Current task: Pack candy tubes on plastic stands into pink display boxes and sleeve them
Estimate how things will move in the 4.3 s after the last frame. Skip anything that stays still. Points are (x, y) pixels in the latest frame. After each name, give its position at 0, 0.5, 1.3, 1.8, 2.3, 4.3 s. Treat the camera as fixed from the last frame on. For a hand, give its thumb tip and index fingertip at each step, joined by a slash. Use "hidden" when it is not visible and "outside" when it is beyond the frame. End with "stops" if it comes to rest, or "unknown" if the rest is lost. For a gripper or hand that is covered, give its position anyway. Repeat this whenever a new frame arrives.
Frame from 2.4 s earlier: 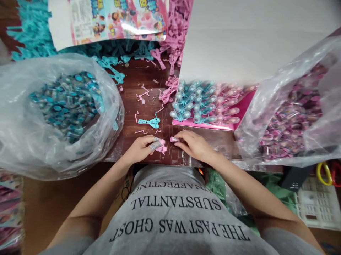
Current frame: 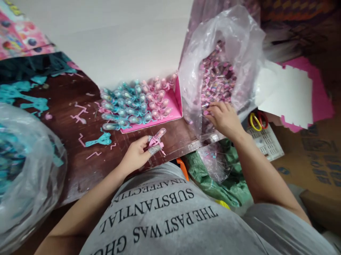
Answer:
pink plastic stand: (155, 144) (155, 146) (151, 137) (145, 131) (146, 131) hidden
clear candy tube with pink cap: (161, 133) (162, 135) (157, 132) (150, 125) (152, 124) hidden
clear candy tube with pink cap: (207, 113) (164, 147) (162, 137) (158, 136) (156, 134) hidden
left hand: (161, 146)/(158, 144) (159, 150)/(157, 149) (148, 140)/(150, 137) (143, 135)/(144, 128) (144, 136)/(146, 129) unknown
right hand: (204, 115)/(204, 111) (168, 151)/(160, 145) (165, 140)/(162, 131) (160, 139)/(159, 129) (159, 135)/(160, 127) (161, 137)/(165, 136)

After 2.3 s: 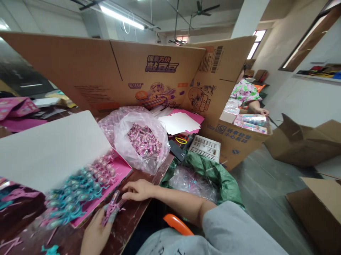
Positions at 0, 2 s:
right hand: (121, 199)/(122, 192) (122, 199)/(129, 198)

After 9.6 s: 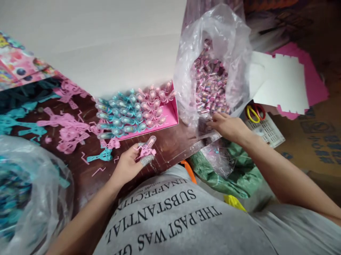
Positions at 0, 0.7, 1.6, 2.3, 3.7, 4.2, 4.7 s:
pink plastic stand: (146, 152) (148, 155) (189, 106) hidden hidden hidden hidden
pink plastic stand: hidden hidden hidden hidden hidden (84, 133) (56, 157)
clear candy tube with pink cap: (151, 142) (156, 145) (203, 100) hidden hidden hidden hidden
clear candy tube with pink cap: (211, 119) (160, 155) (204, 107) hidden hidden hidden hidden
clear candy tube with pink cap: hidden hidden hidden hidden hidden (176, 124) (164, 143)
left hand: (153, 155)/(151, 146) (156, 160)/(154, 155) (163, 124)/(160, 119) (159, 113)/(171, 103) (72, 151)/(79, 139) (86, 144)/(89, 134) (74, 162)/(59, 154)
right hand: (214, 121)/(213, 126) (159, 156)/(162, 155) (187, 113)/(185, 104) (169, 105)/(167, 102) unknown

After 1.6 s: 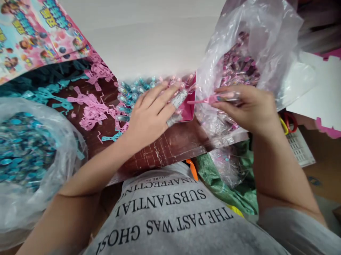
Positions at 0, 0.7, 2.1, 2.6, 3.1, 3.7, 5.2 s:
pink plastic stand: hidden hidden hidden (102, 115) (79, 129) (151, 151) (155, 145)
clear candy tube with pink cap: hidden hidden hidden (190, 119) (176, 134) (157, 145) (160, 135)
left hand: (178, 116)/(176, 110) (175, 105)/(189, 96) (90, 129)/(96, 120) (102, 126)/(106, 117) (92, 136)/(81, 126) (152, 157)/(159, 142) (161, 148)/(160, 148)
right hand: (206, 107)/(205, 98) (187, 98)/(185, 95) unknown

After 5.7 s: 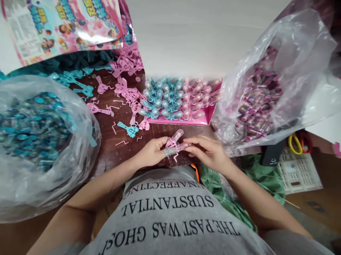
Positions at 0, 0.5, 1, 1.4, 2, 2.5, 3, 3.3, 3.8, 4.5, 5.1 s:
pink plastic stand: (171, 145) (176, 146) (233, 117) hidden hidden hidden hidden hidden hidden hidden hidden
pink plastic stand: hidden hidden hidden hidden hidden (99, 104) (141, 128) (173, 147) (180, 139) (191, 139) (187, 144)
clear candy tube with pink cap: (178, 135) (184, 139) (254, 114) hidden hidden hidden hidden hidden hidden hidden hidden
clear candy tube with pink cap: (183, 146) (190, 151) (251, 122) hidden hidden hidden hidden hidden hidden hidden hidden
clear candy tube with pink cap: hidden hidden hidden hidden hidden (251, 113) (227, 129) (182, 145) (187, 134) (196, 130) (197, 142)
clear candy tube with pink cap: hidden hidden hidden hidden hidden hidden hidden hidden hidden (207, 140) (197, 147)
left hand: (176, 149)/(173, 150) (178, 151)/(175, 152) (195, 120)/(197, 117) (190, 109)/(201, 107) (208, 104)/(206, 110) (128, 102)/(119, 97) unknown
right hand: (186, 149)/(183, 145) (196, 145)/(193, 149) (228, 123)/(228, 116) (210, 110)/(212, 108) (218, 107)/(216, 103) (246, 114)/(244, 112) (230, 132)/(232, 122) (184, 148)/(179, 141) (231, 125)/(227, 115) (211, 146)/(207, 137) (204, 139)/(200, 151)

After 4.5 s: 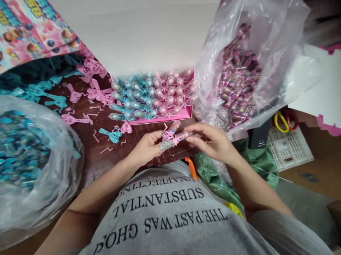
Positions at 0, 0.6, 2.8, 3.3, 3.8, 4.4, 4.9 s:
pink display box with printed lid: (155, 89) (155, 89) (156, 90) (156, 107) (160, 131) (153, 117) (159, 113)
clear candy tube with pink cap: (175, 127) (177, 139) hidden hidden hidden hidden hidden
clear candy tube with pink cap: (184, 136) (178, 143) hidden hidden hidden hidden hidden
left hand: (176, 142)/(174, 140) (166, 143)/(166, 142) unknown
right hand: (188, 141)/(184, 133) (181, 135)/(182, 147) (214, 104)/(192, 88) (209, 122)/(182, 107) (226, 74)/(188, 75) (205, 118)/(204, 113) (199, 122)/(200, 120)

